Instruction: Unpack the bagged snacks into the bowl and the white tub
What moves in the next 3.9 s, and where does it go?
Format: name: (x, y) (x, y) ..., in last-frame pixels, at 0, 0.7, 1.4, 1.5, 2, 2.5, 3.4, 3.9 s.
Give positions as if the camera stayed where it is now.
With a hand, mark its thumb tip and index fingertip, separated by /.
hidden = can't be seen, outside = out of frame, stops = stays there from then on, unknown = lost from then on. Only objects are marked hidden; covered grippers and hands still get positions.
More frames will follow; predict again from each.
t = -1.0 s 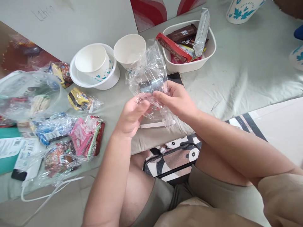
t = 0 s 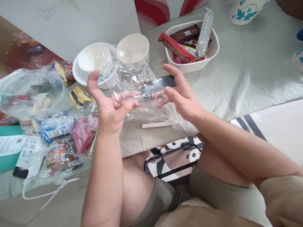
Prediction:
clear plastic wrap: (137, 91) (142, 97) (141, 100) (141, 99) (142, 99) (144, 90) (145, 110) (149, 113)
right hand: (159, 89)/(158, 68) (158, 96)/(154, 87) (155, 102)/(165, 101) (155, 101)/(165, 101) (150, 103)/(156, 102) (148, 103)/(153, 100) (163, 94)/(158, 103) (154, 112)/(155, 106)

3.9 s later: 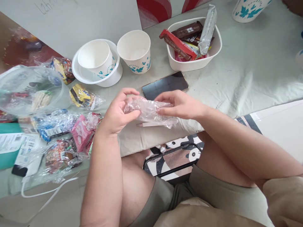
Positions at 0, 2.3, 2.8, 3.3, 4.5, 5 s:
pink wafer packet: (82, 132) (75, 141) outside (152, 106) (154, 105) (132, 96)
clear plastic wrap: (83, 129) (74, 140) outside (150, 112) (154, 103) (132, 95)
right hand: (155, 111)/(156, 105) (95, 134)/(90, 138) (45, 120)/(47, 117) (161, 97)/(153, 94) (159, 104)/(160, 103) (159, 125)/(159, 124)

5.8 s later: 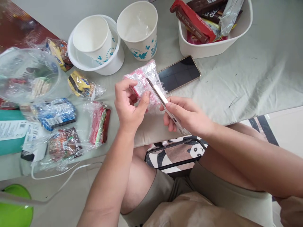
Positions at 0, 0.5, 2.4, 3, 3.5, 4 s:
pink wafer packet: (146, 86) (134, 83) (171, 93) (154, 103) (138, 111) (175, 83)
clear plastic wrap: (147, 85) (134, 81) (163, 97) (120, 115) (131, 116) (140, 117)
white utility knife: (163, 101) (157, 109) hidden (180, 101) stops
left hand: (150, 93)/(135, 86) (134, 85)/(115, 84) (152, 94)/(141, 94) (95, 82)/(90, 105) unknown
right hand: (160, 104)/(161, 112) (155, 117)/(159, 123) (161, 103)/(164, 90) (165, 91)/(155, 94) (152, 110)/(145, 100) (177, 92)/(167, 86)

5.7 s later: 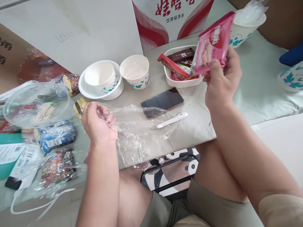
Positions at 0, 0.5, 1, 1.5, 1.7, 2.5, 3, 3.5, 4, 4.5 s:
pink wafer packet: hidden (179, 51) (179, 51) (179, 51) (179, 51) (172, 28) (172, 63) stops
clear plastic wrap: (135, 132) (139, 132) (136, 132) (137, 132) (136, 133) (126, 120) (122, 129) (120, 138) (134, 153) (141, 134)
long red snack bar: (174, 66) (170, 67) (180, 65) (175, 62) (173, 64) (173, 64) hidden hidden hidden hidden
left hand: (99, 104)/(98, 109) (100, 105)/(98, 110) (96, 105)/(97, 112) (97, 104)/(97, 111) (105, 99)/(102, 109) (92, 89)/(97, 102) (89, 97)/(91, 109) (91, 101)/(94, 114) (97, 109)/(104, 121) (115, 103)/(114, 111)

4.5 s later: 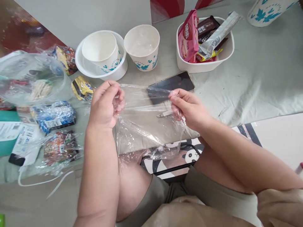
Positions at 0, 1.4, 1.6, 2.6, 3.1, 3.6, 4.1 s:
clear plastic wrap: (147, 120) (144, 91) (146, 94) (152, 95) (149, 97) (154, 83) (154, 91)
left hand: (118, 82)/(117, 91) (98, 78)/(109, 85) (93, 79)/(103, 84) (110, 83)/(112, 91) (108, 84)/(115, 99) (98, 82)/(105, 83) (120, 84)/(109, 71)
right hand: (166, 96)/(171, 100) (177, 89)/(177, 90) (182, 82)/(181, 93) (197, 72)/(197, 74) (193, 78)/(201, 60) (204, 86)/(215, 57) unknown

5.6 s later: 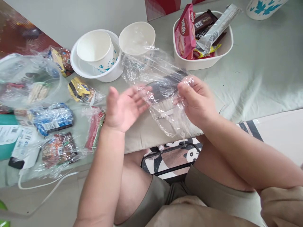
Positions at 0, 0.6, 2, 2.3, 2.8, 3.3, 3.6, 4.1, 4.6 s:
clear plastic wrap: (159, 88) (152, 102) (152, 100) (155, 99) (152, 106) (155, 116) (155, 105) (160, 108) (168, 49)
left hand: (117, 79)/(139, 86) (131, 88)/(118, 74) (137, 95)/(133, 88) (142, 101)/(142, 97) (130, 94)/(133, 100) (144, 112)/(143, 97) (124, 93)/(129, 93) (159, 112)/(159, 96) (136, 97)/(136, 96)
right hand: (176, 84)/(180, 93) (172, 88)/(175, 74) (160, 101)/(169, 102) (164, 97)/(169, 95) (177, 88)/(170, 104) (159, 119)/(159, 111) (161, 116)/(163, 116) (159, 110)/(163, 91) (173, 60)/(180, 51)

